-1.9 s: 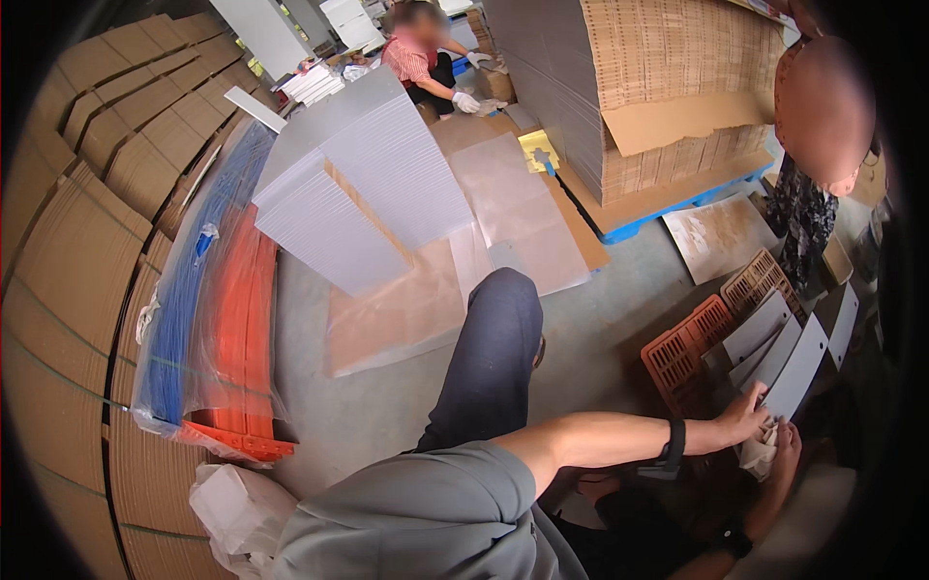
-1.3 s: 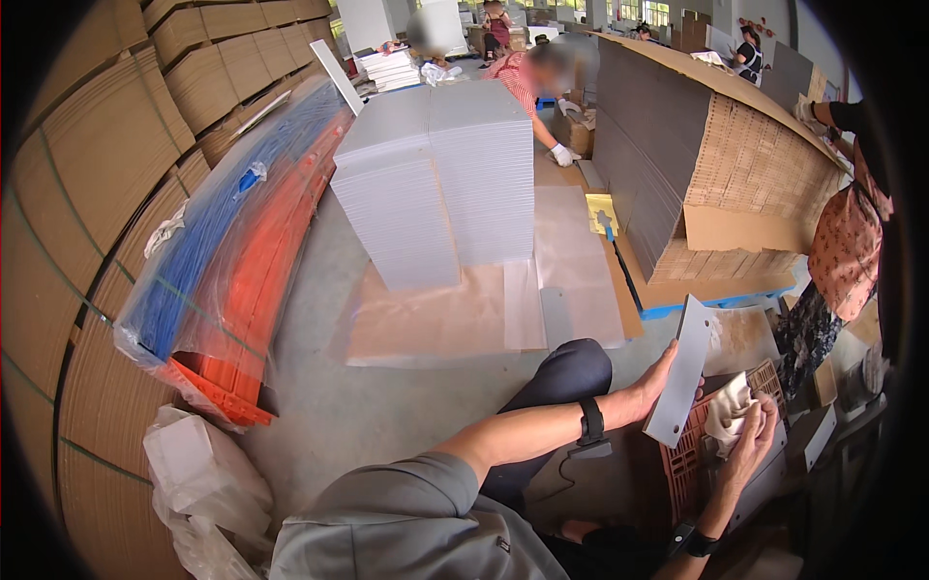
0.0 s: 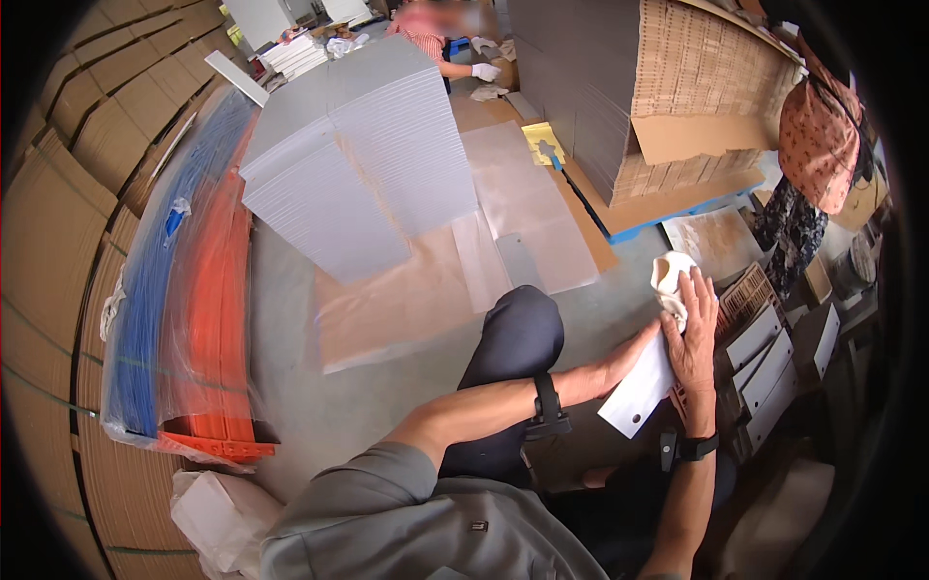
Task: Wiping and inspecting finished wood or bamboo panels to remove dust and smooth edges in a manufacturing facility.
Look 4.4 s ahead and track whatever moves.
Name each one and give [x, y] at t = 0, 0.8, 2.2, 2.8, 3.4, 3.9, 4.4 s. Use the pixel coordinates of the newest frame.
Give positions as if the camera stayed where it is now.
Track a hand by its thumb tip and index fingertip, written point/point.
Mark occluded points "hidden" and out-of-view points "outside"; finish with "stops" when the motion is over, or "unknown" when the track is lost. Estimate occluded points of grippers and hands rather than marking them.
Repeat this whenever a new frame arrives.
gray panel with two holes: [649, 374] [736, 247] [740, 271] [647, 256] [663, 250] [726, 267] [738, 284]
off-white cloth rag: [672, 286] [656, 334] [738, 296] [689, 365] [683, 334] [763, 299] [765, 294]
left hand: [652, 314]/[676, 341] [659, 235]/[686, 270] [657, 273]/[686, 302] [645, 260]/[661, 276] [692, 301]/[705, 322] [660, 304]/[686, 337] [660, 297]/[685, 331]
right hand: [667, 315]/[687, 277] [654, 373]/[666, 340] [732, 306]/[740, 294] [687, 367]/[686, 359] [681, 347]/[696, 330] [764, 304]/[764, 308] [766, 304]/[768, 299]

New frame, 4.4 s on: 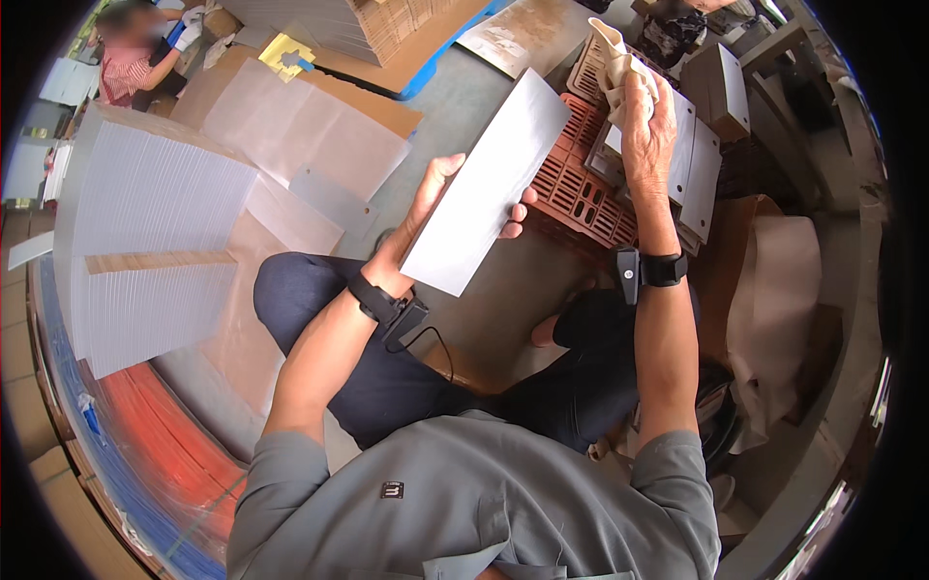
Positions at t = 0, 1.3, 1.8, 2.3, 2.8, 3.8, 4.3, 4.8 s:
gray panel with two holes: [486, 183] [412, 143] [391, 147] [449, 204] [404, 186] [331, 205] stops
gray panel with two holes: [679, 148] [679, 148] [679, 148] [679, 148] [679, 148] [679, 148] [678, 140] [662, 123]
off-white cloth rag: [621, 70] [490, 231] [487, 230] [445, 183] [541, 123] [549, 198] [676, 176] [672, 158]
left hand: [463, 153]/[526, 169] [391, 135]/[400, 131] [374, 141]/[375, 137] [427, 195]/[429, 179] [386, 183]/[384, 179] [613, 163]/[592, 138] [645, 185]/[634, 145] [619, 149]/[605, 129]
right hand: [630, 82]/[630, 73] [470, 225]/[474, 234] [481, 229]/[480, 231] [472, 206]/[455, 173] [541, 134]/[542, 131] [557, 217]/[547, 197] [678, 191]/[665, 166] [663, 172]/[671, 163]

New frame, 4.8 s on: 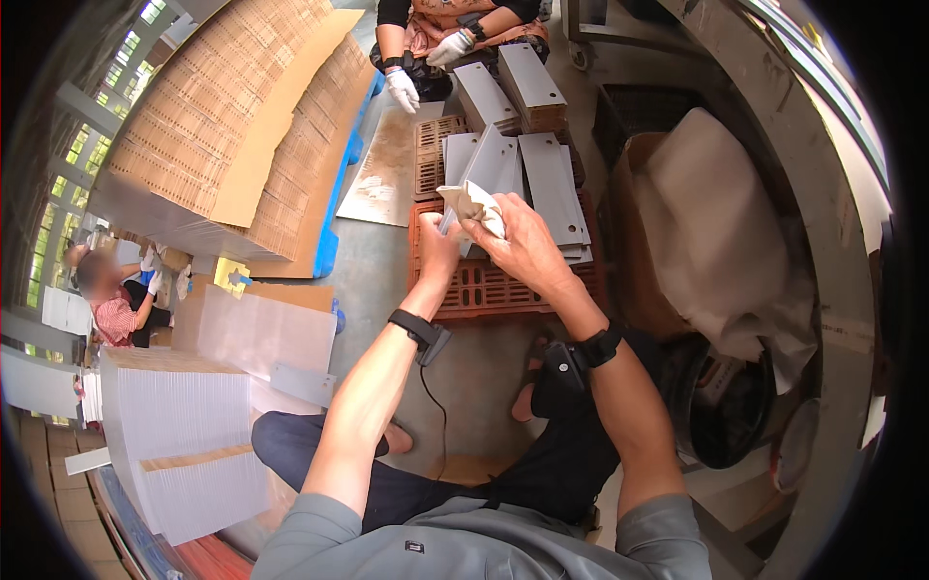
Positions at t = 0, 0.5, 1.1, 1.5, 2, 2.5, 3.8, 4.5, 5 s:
gray panel with two holes: [476, 174] [437, 305] [352, 310] [353, 337] [361, 345] [302, 335] [323, 335] [299, 324] [299, 348]
off-white cloth rag: [475, 209] [495, 173] [416, 210] [392, 225] [358, 235] [408, 461] [367, 410] [429, 348] [388, 336]
left hand: [464, 223]/[448, 214] [388, 361]/[381, 341] [345, 369]/[342, 349] [323, 363]/[373, 344] [331, 334]/[398, 328] [285, 331]/[336, 305] [304, 324]/[350, 303] [287, 326]/[304, 307] [306, 330]/[323, 310]
right hand: [470, 231]/[482, 212] [483, 178]/[484, 177] [402, 222]/[400, 204] [372, 260]/[374, 234] [364, 260]/[361, 219] [424, 461]/[395, 446] [387, 411]/[367, 392] [444, 351]/[438, 331] [399, 354]/[382, 333]

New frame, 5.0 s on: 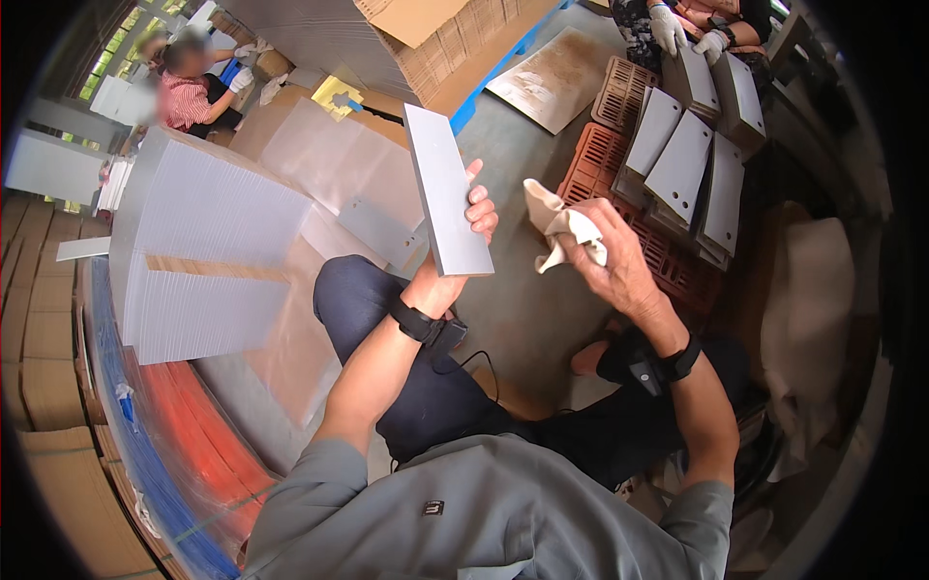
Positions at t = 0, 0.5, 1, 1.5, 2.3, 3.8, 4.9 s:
gray panel with two holes: [447, 190] [527, 233] [542, 249] [482, 199] [419, 196] [300, 201] [243, 241]
off-white cloth rag: [562, 228] [578, 105] [650, 101] [464, 230] [485, 255] [394, 140] [394, 140]
blue sanding block: [353, 104] [353, 104] [353, 104] [353, 104] [353, 104] [345, 106] [222, 220]
left hand: [448, 176]/[476, 166] [535, 229]/[587, 237] [501, 219]/[567, 240] [436, 182]/[502, 180] [369, 193]/[438, 169] [282, 204]/[317, 189] [210, 238]/[234, 204]
right hand: [566, 251]/[564, 222] [559, 118]/[570, 98] [626, 110]/[640, 99] [493, 258]/[477, 229] [512, 289]/[483, 253] [367, 118]/[381, 102] [326, 192]/[306, 160]

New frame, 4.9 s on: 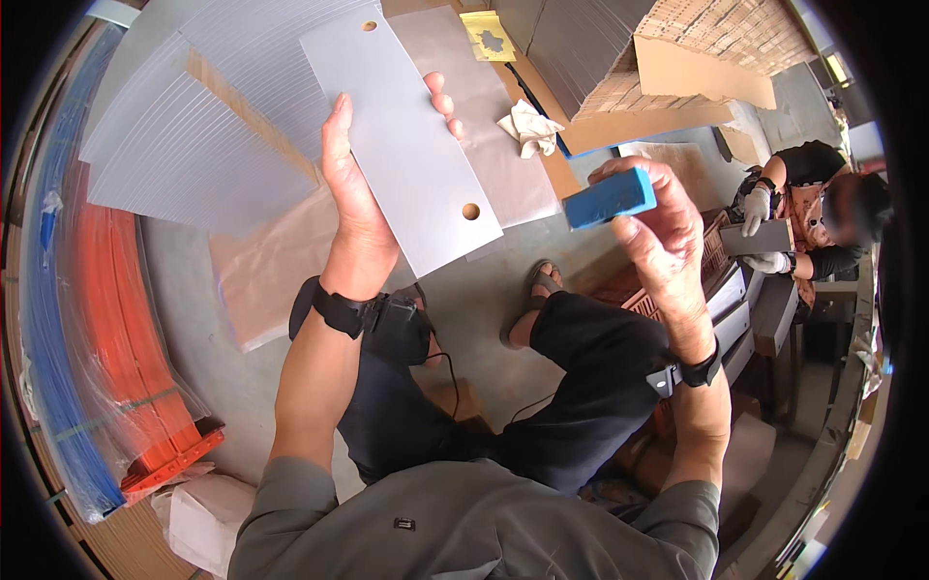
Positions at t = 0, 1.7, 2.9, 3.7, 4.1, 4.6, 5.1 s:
gray panel with two holes: [402, 141] [400, 186] [379, 175] [455, 202] stops
blue sanding block: [608, 199] [518, 321] [512, 307] [633, 212] [617, 200] [622, 199] [620, 138]
left hand: [355, 95]/[426, 81] [346, 102]/[416, 80] [348, 111]/[419, 91] [441, 180]/[434, 184] [444, 186]/[429, 184] [435, 193]/[419, 185] [412, 154]/[402, 149]
right hand: [616, 227]/[620, 168] [502, 327]/[531, 299] [515, 317]/[528, 277] [635, 221]/[657, 185] [622, 212]/[641, 180] [646, 205]/[606, 172] [641, 135]/[631, 135]

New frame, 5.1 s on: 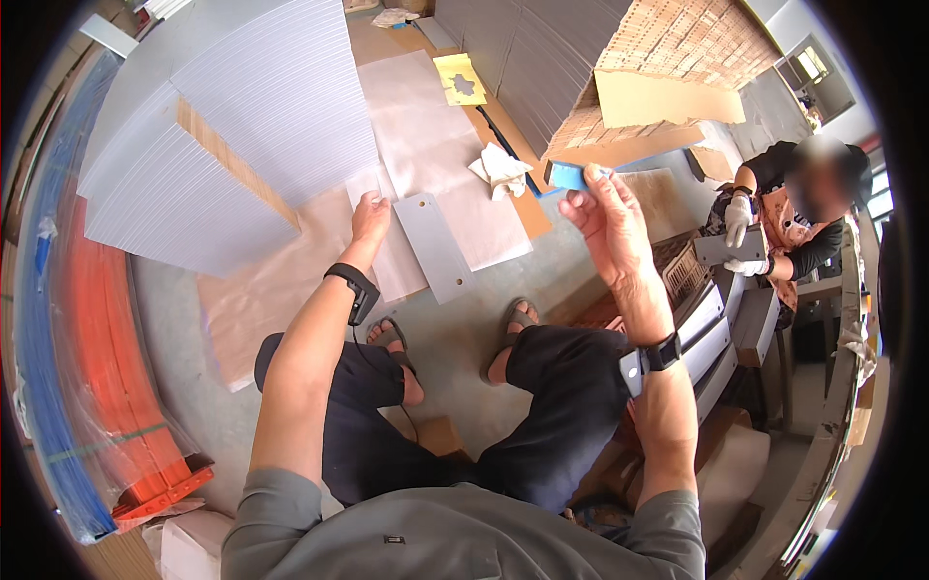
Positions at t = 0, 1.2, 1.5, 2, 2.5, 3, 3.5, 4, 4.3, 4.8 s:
off-white cloth rag: [501, 171] [501, 171] [501, 171] [501, 171] [501, 171] [501, 171] [497, 184] [579, 262] [629, 307] [654, 458]
blue sanding block: [568, 177] [467, 77] [466, 76] [462, 75] [465, 77] stops
left hand: [382, 203]/[373, 198] [453, 122]/[453, 108] [453, 123]/[452, 109] unknown
right hand: [590, 171]/[581, 172] [465, 89]/[471, 84] [466, 89]/[471, 84] [464, 87]/[470, 83] [464, 89]/[471, 86] [473, 88]/[483, 83] [504, 196]/[504, 172] [579, 249]/[581, 242] [622, 286]/[621, 276] [665, 437]/[672, 422]

